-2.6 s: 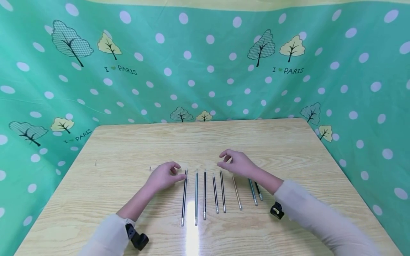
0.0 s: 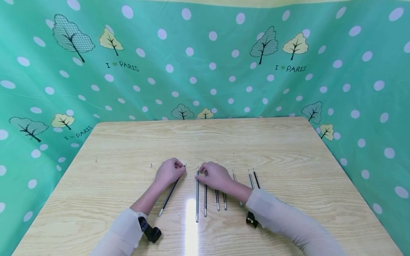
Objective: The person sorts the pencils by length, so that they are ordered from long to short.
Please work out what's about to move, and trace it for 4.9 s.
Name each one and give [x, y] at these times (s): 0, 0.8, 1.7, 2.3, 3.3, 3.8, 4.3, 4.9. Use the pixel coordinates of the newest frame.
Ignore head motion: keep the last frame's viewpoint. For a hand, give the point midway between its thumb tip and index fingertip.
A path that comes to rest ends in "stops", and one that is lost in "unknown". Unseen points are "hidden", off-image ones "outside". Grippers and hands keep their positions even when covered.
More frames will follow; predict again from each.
long black striped pencil: [173, 189] [173, 189] [172, 185] [171, 182] [182, 176] [190, 174] [194, 172] [196, 170]
long teal pencil: [197, 194] [197, 194] [202, 190] [202, 183] [204, 174] [209, 171] [212, 169] [211, 168]
left hand: [180, 170] [179, 167] [176, 163] [175, 158] [180, 152] [186, 149] [190, 146] [192, 145]
right hand: [194, 176] [195, 181] [194, 177] [195, 170] [198, 161] [202, 159] [206, 156] [205, 155]

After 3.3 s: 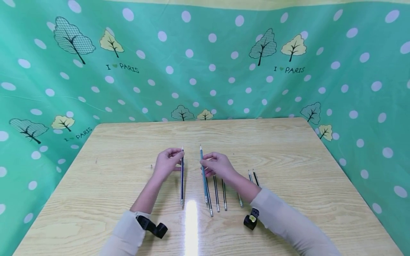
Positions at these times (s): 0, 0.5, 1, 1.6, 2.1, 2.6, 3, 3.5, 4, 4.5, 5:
long black striped pencil: [182, 176] [190, 174] [194, 172] [196, 170] [196, 170] [196, 171] [196, 170] [189, 165] [185, 155] [184, 152] [182, 152]
long teal pencil: [204, 175] [209, 171] [212, 169] [211, 168] [211, 169] [210, 169] [210, 169] [212, 167] stops
left hand: [180, 153] [187, 150] [190, 147] [192, 146] [192, 146] [192, 146] [191, 146] [184, 141] [181, 134] stops
right hand: [198, 161] [202, 159] [206, 157] [205, 156] [205, 155] [204, 155] [204, 155] [206, 154] stops

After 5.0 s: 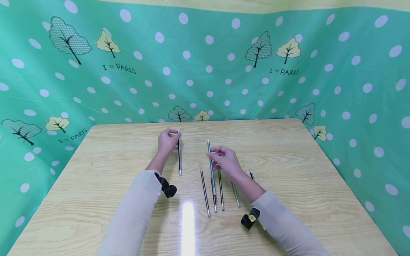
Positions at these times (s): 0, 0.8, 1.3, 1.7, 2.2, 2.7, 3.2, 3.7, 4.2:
long teal pencil: [211, 166] [213, 166] [214, 166] [214, 165] [213, 162] [207, 156] [199, 154] [196, 152] [193, 154]
left hand: [176, 133] [175, 139] [176, 142] stops
right hand: [206, 153] [208, 153] [208, 152] [209, 151] [208, 148] [201, 143] [193, 141] [190, 140] [187, 141]

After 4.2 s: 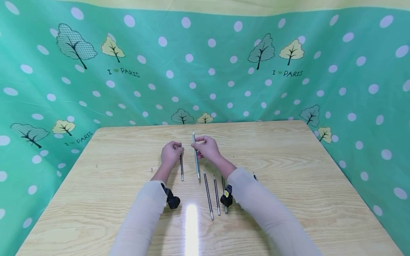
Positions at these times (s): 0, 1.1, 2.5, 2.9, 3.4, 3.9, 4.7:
long teal pencil: [196, 156] [192, 156] [189, 159] stops
right hand: [190, 143] [187, 143] [184, 146] stops

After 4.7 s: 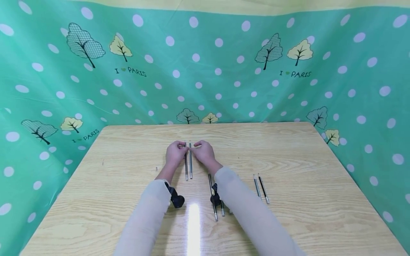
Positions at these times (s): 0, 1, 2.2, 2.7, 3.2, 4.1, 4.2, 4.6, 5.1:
left hand: [184, 146] [185, 147] [185, 150] [189, 154] [195, 161] [207, 177] stops
right hand: [189, 148] [201, 146] [209, 147] [214, 151] [220, 158] [226, 175] [225, 176] [225, 179] [224, 180]

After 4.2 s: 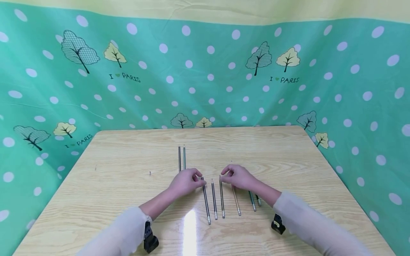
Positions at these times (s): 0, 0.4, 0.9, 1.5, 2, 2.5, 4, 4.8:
dark blue patterned pencil: [206, 200] [206, 200] [207, 199] [196, 198] [194, 195] [194, 193] [195, 190] [198, 183]
medium black striped pencil: [222, 196] [222, 196] [222, 196] [221, 196] [220, 196] [219, 195] [220, 186] [219, 178]
left hand: [201, 181] [201, 182] [203, 182] [200, 180] [200, 178] [200, 175] [200, 171] [198, 163]
right hand: [219, 178] [218, 182] [217, 183] [216, 183] [215, 183] [213, 183] [213, 174] [214, 165]

